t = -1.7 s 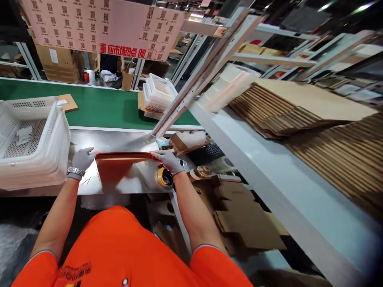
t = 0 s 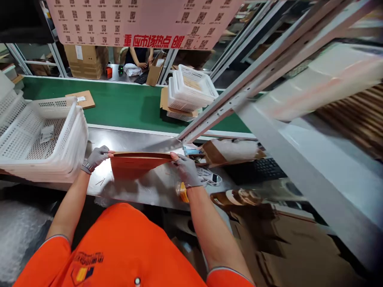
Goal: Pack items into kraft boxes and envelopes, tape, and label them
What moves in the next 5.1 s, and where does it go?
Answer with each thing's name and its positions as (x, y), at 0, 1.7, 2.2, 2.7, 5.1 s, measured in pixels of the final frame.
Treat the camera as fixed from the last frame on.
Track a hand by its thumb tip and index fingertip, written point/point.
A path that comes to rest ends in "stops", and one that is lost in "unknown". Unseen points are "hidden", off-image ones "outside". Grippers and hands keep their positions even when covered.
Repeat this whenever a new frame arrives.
flat kraft box: (141, 163) (138, 167) (142, 165) (141, 166) (134, 169)
yellow tape dispenser: (183, 191) (186, 187) (168, 191) (146, 195) (148, 194)
left hand: (114, 154)/(113, 154) (138, 194)/(137, 178) (147, 169)/(148, 178) (147, 165)/(143, 168) (118, 156)/(118, 148)
right hand: (170, 153)/(169, 155) (179, 193)/(189, 187) unknown

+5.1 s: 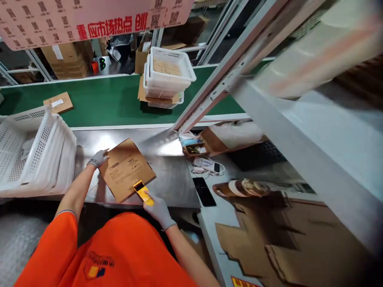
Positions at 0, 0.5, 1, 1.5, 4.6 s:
flat kraft box: (127, 170) (130, 173) (130, 178) (129, 178) (125, 182)
yellow tape dispenser: (144, 194) (147, 206) (149, 222) (142, 179) (131, 226)
left hand: (109, 158)/(109, 149) (133, 199)/(130, 179) (129, 201)/(135, 193) (113, 176)/(124, 163) (116, 198)/(113, 180)
right hand: (145, 203)/(142, 192) (148, 215)/(146, 203) (153, 236)/(149, 222) (141, 192)/(142, 178) (126, 233)/(130, 221)

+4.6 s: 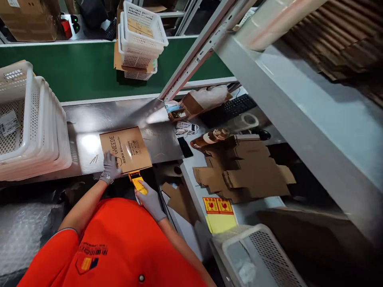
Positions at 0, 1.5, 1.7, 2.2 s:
flat kraft box: (125, 151) (133, 145) (126, 138) (128, 151)
yellow tape dispenser: (138, 184) (151, 148) (135, 130) (119, 135)
left hand: (119, 167)/(113, 153) (124, 146)/(130, 138) (111, 131)/(114, 124) (133, 178)/(125, 156)
right hand: (136, 190)/(136, 181) (148, 160)/(147, 147) (131, 141)/(131, 130) (119, 139)/(117, 133)

